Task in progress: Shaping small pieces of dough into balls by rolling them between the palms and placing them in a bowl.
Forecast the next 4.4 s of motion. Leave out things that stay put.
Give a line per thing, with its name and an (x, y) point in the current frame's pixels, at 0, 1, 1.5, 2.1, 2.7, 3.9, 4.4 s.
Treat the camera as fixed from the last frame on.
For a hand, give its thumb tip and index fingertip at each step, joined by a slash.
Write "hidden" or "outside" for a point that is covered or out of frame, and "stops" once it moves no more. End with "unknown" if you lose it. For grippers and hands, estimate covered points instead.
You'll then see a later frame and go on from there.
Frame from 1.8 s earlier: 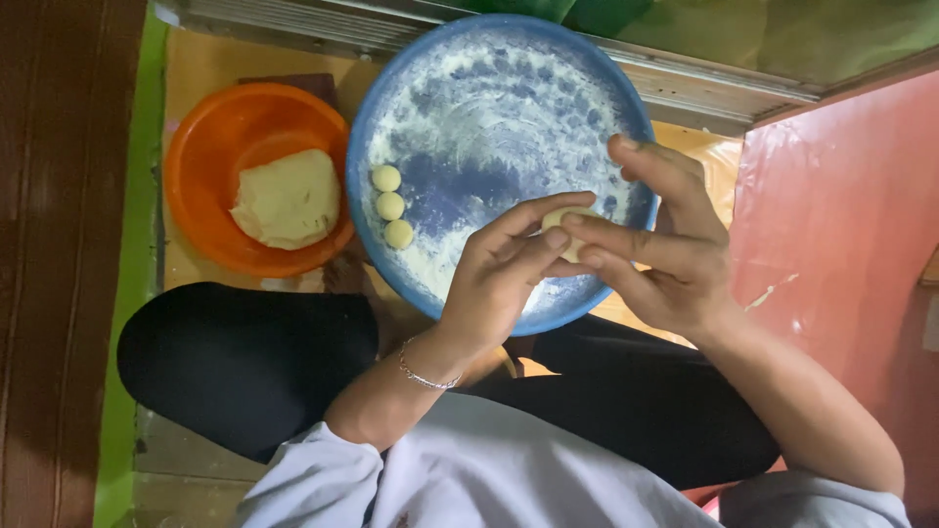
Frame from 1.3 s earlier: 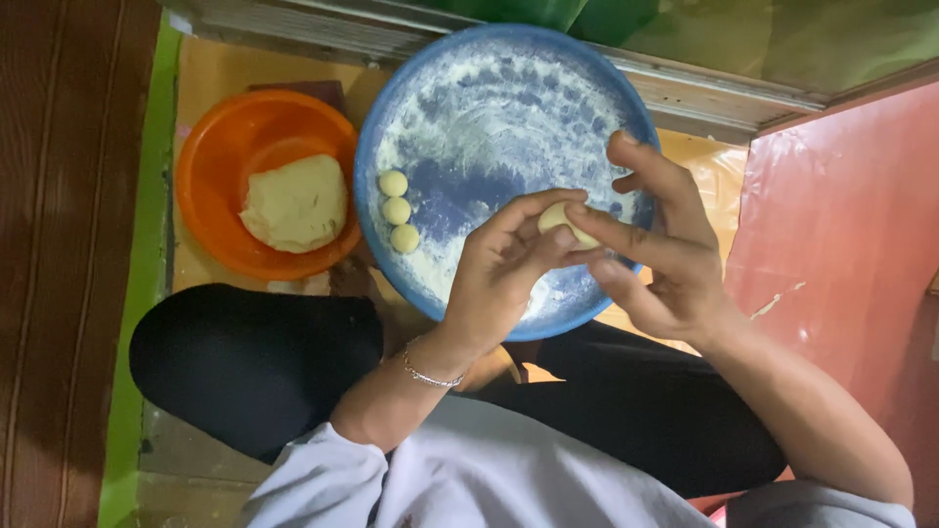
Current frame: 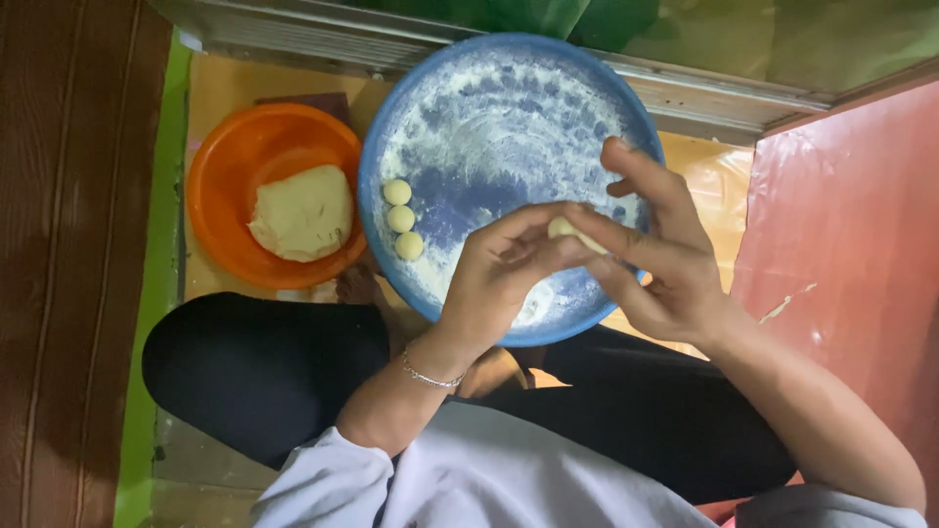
left hand: (573, 252)/(582, 215) (556, 239)/(573, 194) (556, 238)/(568, 201) (558, 241)/(566, 204) (561, 246)/(567, 204) (574, 246)/(586, 200) (563, 243)/(580, 209)
right hand: (586, 254)/(568, 217) (569, 236)/(575, 171) (575, 253)/(559, 218) (575, 238)/(567, 189) (575, 242)/(569, 189) (636, 233)/(582, 204) (592, 246)/(559, 196)

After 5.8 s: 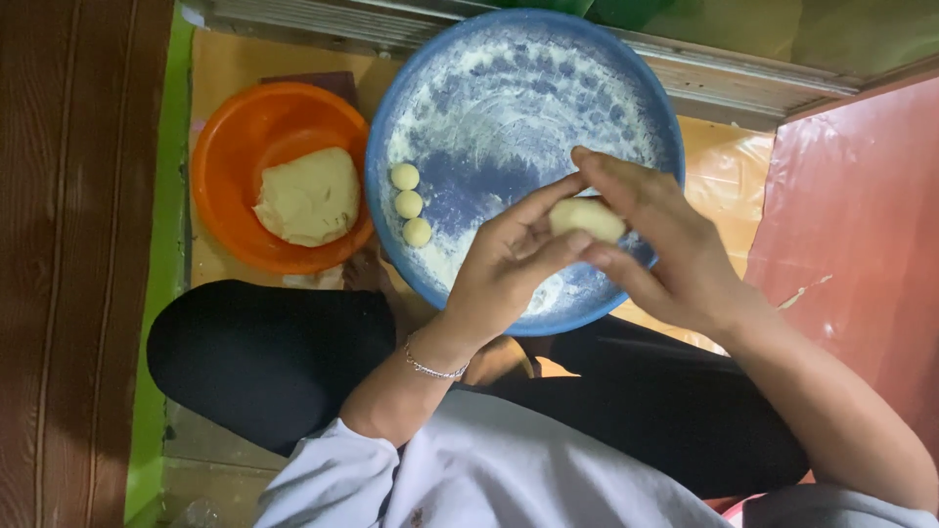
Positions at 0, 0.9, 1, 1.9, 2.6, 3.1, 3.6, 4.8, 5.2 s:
left hand: (580, 246)/(585, 182) (590, 221)/(615, 194) (517, 210)/(590, 169) (498, 222)/(623, 192) (501, 246)/(578, 192) (477, 222)/(594, 174) (480, 217)/(616, 181) (477, 209)/(590, 165) (478, 183)/(607, 167)
right hand: (584, 255)/(584, 166) (483, 332)/(441, 273) (519, 314)/(480, 251) (521, 344)/(470, 297) (539, 337)/(475, 306) (487, 378)/(430, 346) (500, 366)/(443, 307) (523, 313)/(477, 280) (531, 322)/(478, 288)

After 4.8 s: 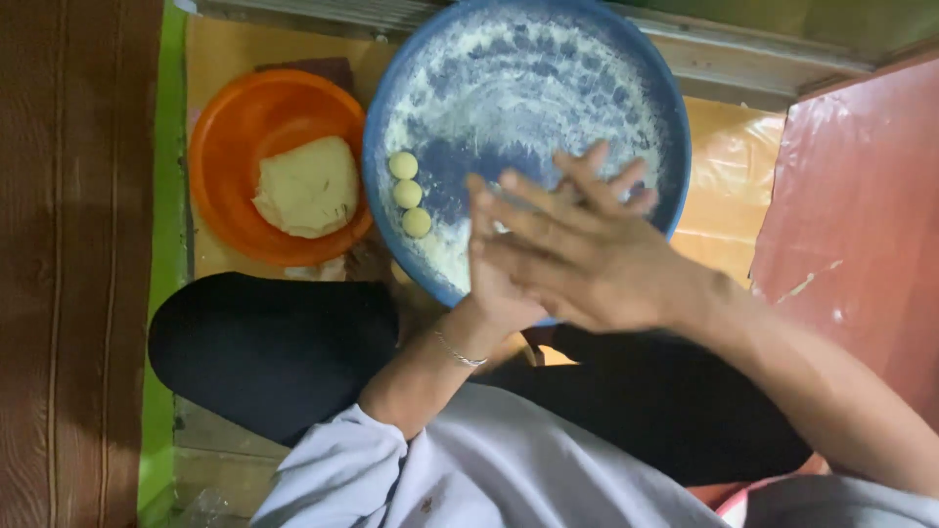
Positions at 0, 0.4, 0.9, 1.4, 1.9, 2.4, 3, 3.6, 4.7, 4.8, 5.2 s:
left hand: (472, 200)/(587, 151) (473, 174)/(605, 153) (486, 192)/(602, 161) (516, 203)/(638, 196) (493, 187)/(626, 169) (487, 194)/(619, 160) (488, 199)/(612, 168) (477, 190)/(599, 161) (478, 193)/(607, 173) (451, 193)/(588, 160) (461, 194)/(590, 162)
right hand: (521, 305)/(473, 273) (529, 314)/(474, 281) (505, 379)/(449, 356) (510, 342)/(460, 289) (536, 327)/(490, 262) (490, 355)/(443, 276) (501, 373)/(447, 319) (508, 320)/(461, 259) (529, 308)/(477, 276) (516, 347)/(465, 327) (509, 347)/(451, 326)

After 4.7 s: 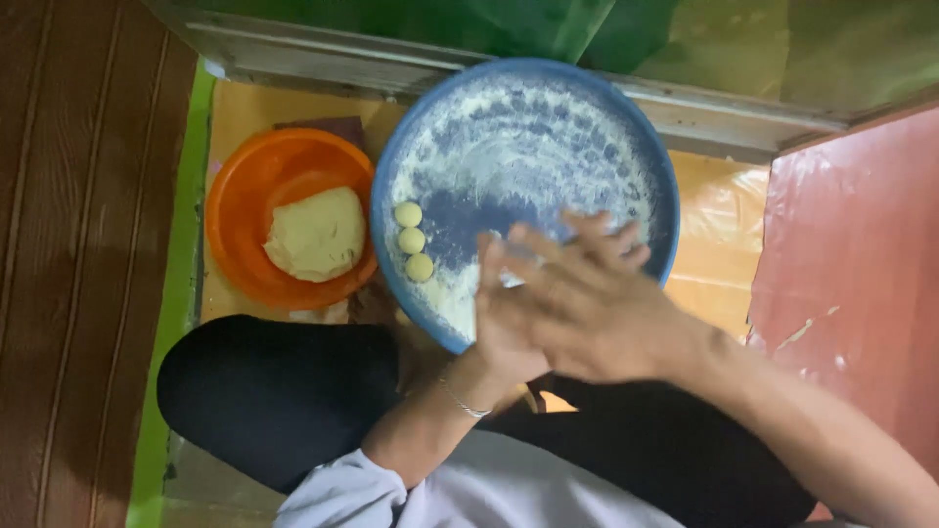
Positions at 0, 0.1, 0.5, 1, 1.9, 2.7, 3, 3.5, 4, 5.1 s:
left hand: (486, 232)/(605, 214) (461, 231)/(587, 202) (470, 233)/(589, 204) (501, 254)/(620, 229) (480, 238)/(602, 213) (475, 228)/(599, 209) (477, 236)/(607, 214) (460, 221)/(578, 188) (506, 243)/(628, 229) (509, 266)/(593, 228)
right hand: (534, 340)/(485, 309) (521, 378)/(473, 358) (515, 378)/(459, 356) (508, 377)/(458, 348) (530, 344)/(492, 313) (534, 369)/(477, 351) (533, 339)/(487, 317) (534, 366)/(470, 336) (505, 396)/(453, 359) (504, 387)/(452, 336)

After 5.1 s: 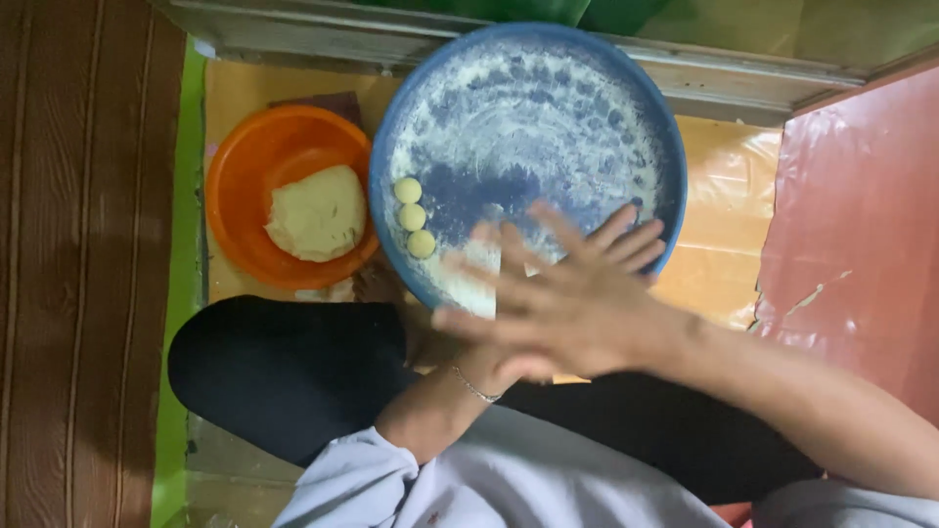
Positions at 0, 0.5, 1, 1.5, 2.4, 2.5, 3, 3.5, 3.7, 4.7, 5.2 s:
left hand: (503, 246)/(590, 204) (466, 206)/(593, 187) (471, 222)/(603, 191) (489, 248)/(607, 210) (462, 221)/(587, 183) (490, 234)/(604, 196) (478, 230)/(595, 194) (457, 230)/(583, 189) (507, 251)/(606, 207) (470, 229)/(584, 193) (477, 231)/(581, 195)
right hand: (500, 370)/(446, 319) (521, 334)/(486, 287) (505, 378)/(448, 360) (507, 343)/(457, 304) (510, 355)/(457, 333) (510, 367)/(450, 340) (524, 335)/(480, 297) (529, 373)/(483, 352) (520, 352)/(465, 303) (513, 344)/(460, 307) (527, 339)/(473, 309)

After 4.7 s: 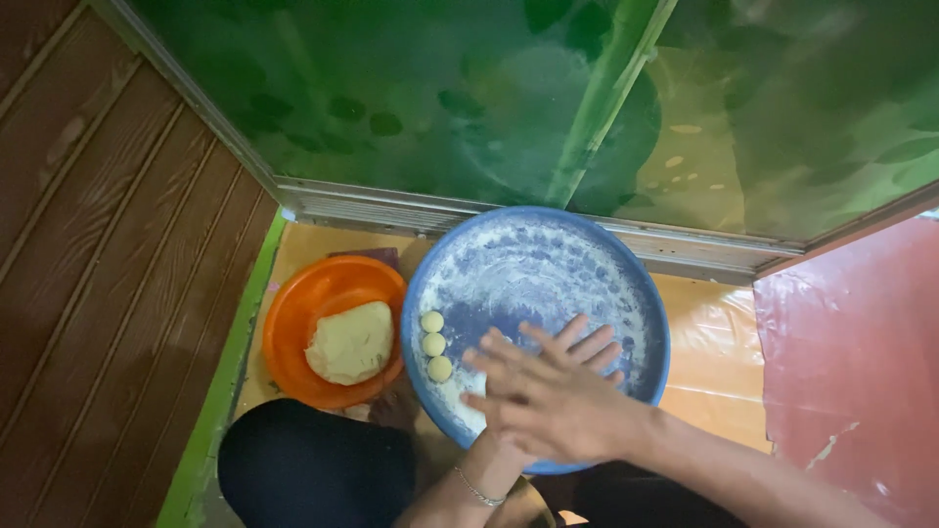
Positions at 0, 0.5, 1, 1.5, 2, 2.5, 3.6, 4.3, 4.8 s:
left hand: (484, 335)/(577, 313) (490, 337)/(575, 315) (480, 337)/(576, 309) (508, 340)/(590, 319) (473, 321)/(571, 303) (494, 338)/(591, 316) (494, 334)/(589, 314) (501, 323)/(597, 312) (501, 343)/(576, 304)
right hand: (516, 440)/(472, 401) (529, 435)/(482, 402) (509, 473)/(464, 435) (518, 439)/(488, 388) (532, 425)/(499, 395) (518, 465)/(473, 432) (524, 454)/(476, 416) (546, 438)/(513, 385) (532, 441)/(509, 368)

